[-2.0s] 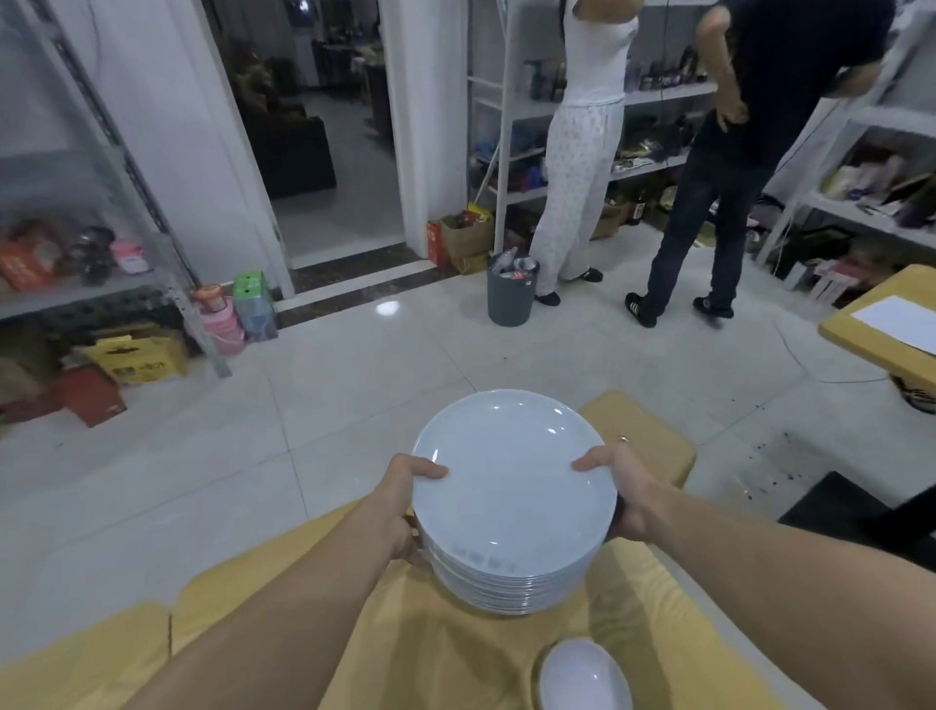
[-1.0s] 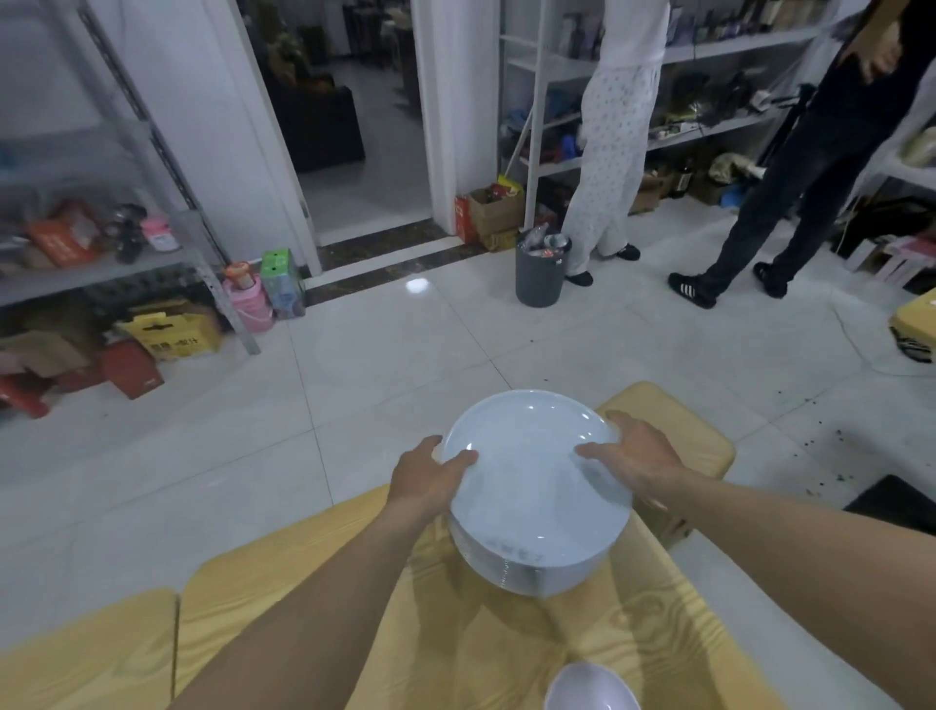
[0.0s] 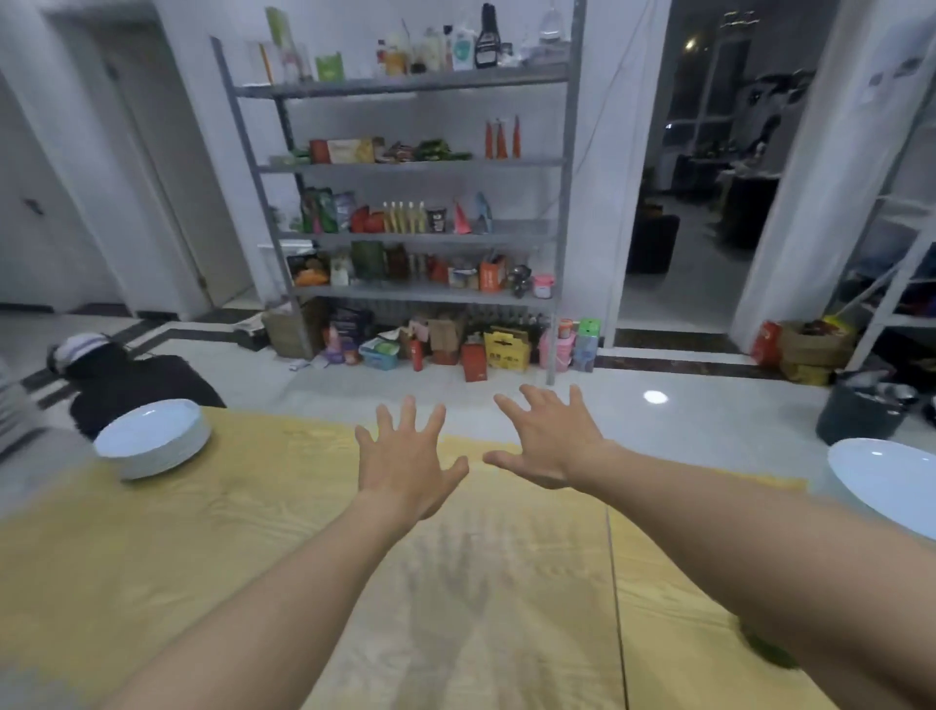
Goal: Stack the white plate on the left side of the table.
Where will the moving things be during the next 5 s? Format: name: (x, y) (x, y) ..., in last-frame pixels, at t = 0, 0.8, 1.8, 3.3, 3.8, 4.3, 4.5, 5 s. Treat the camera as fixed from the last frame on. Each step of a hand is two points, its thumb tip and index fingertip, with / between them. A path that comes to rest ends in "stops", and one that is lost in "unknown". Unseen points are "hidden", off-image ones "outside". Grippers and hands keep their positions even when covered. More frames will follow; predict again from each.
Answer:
short stack of white plates: (152, 436) (152, 436) (152, 436) (293, 435) (513, 476) (701, 480) (731, 488) (748, 498)
left hand: (470, 451)/(442, 396) (134, 449)/(108, 408) (97, 420)/(99, 418) (261, 429)/(276, 412) (476, 457)/(486, 440) (655, 461)/(653, 442) (688, 472)/(677, 452) (705, 486)/(694, 465)
right hand: (482, 448)/(496, 391) (147, 450)/(173, 400) (147, 417)/(195, 424) (317, 457)/(333, 438) (548, 516)/(565, 497) (748, 517)/(763, 498) (779, 521)/(793, 505) (792, 531)/(798, 509)

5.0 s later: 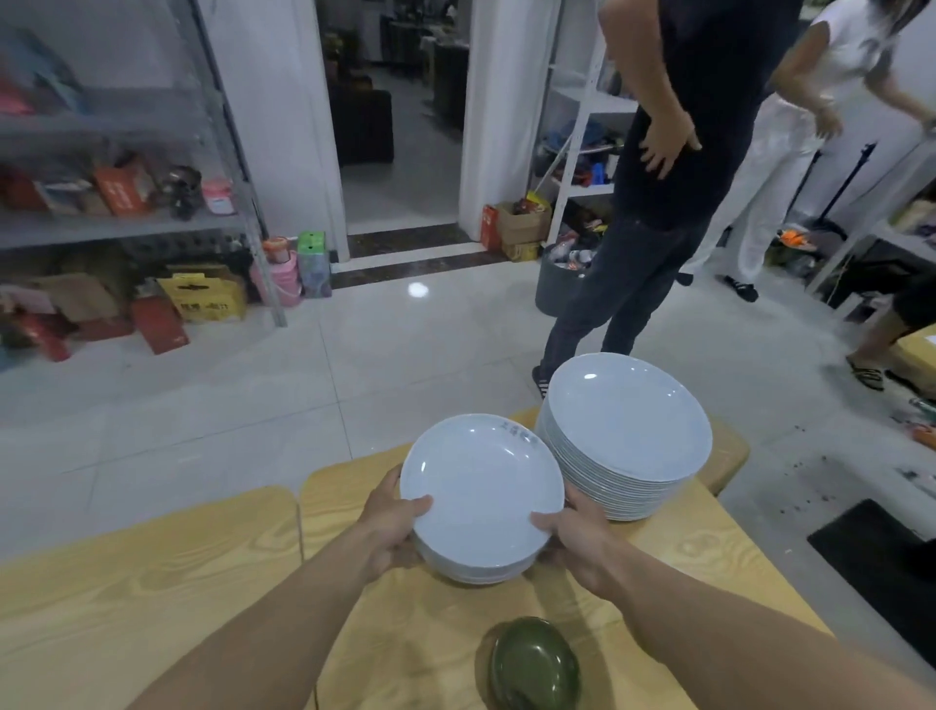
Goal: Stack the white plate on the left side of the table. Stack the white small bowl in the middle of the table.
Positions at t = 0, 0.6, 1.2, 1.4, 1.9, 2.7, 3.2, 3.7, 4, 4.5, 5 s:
stack of small white bowls: (670, 619) (670, 619) (670, 619) (670, 619) (670, 619) (678, 584) (476, 536) (366, 569) (372, 545) (368, 542) (359, 536)
left hand: (429, 501)/(415, 465) (437, 504)/(421, 474) (612, 599)/(601, 496) (706, 678)/(690, 549) (705, 594)/(655, 553) (651, 586)/(655, 552) (438, 521)/(444, 525) (319, 542)/(328, 551) (336, 526)/(348, 526) (341, 520)/(349, 520) (431, 591)/(415, 506)
right hand: (532, 522)/(534, 479) (530, 522)/(534, 490) (642, 648)/(667, 531) outside/(759, 582) (749, 623)/(767, 582) (716, 605)/(686, 567) (516, 554)/(509, 513) (396, 588)/(393, 549) (389, 571)/(378, 538) (373, 577)/(368, 541) (413, 638)/(434, 540)

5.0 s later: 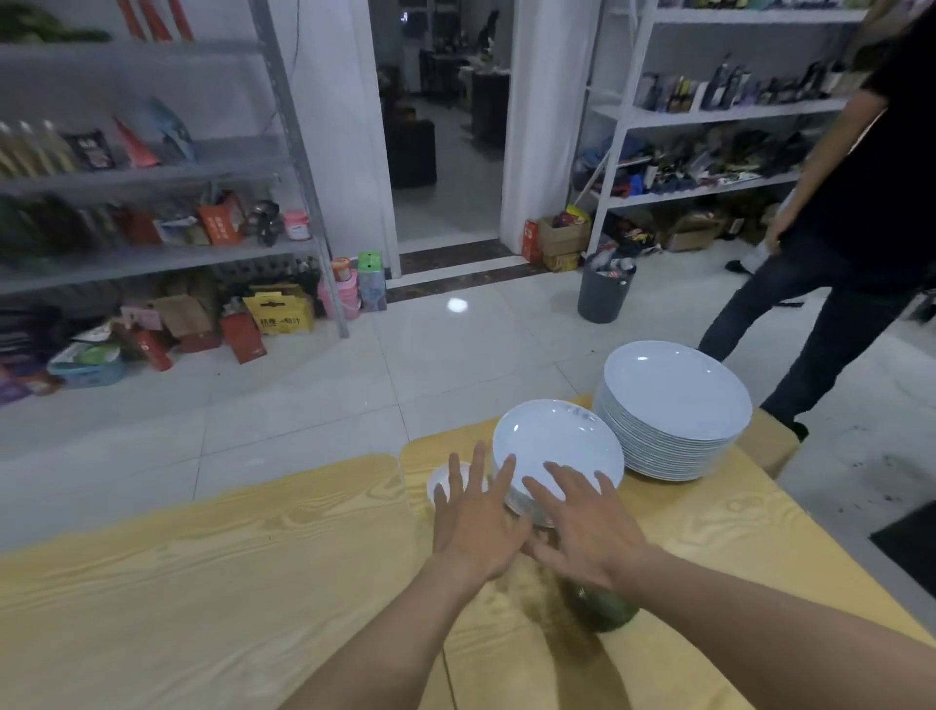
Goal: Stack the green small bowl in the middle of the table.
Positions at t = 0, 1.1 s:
stack of small green bowls: (603, 608) (481, 563)
left hand: (528, 506)/(510, 447) (458, 572)/(469, 550)
right hand: (521, 531)/(526, 472) (503, 579)/(489, 553)

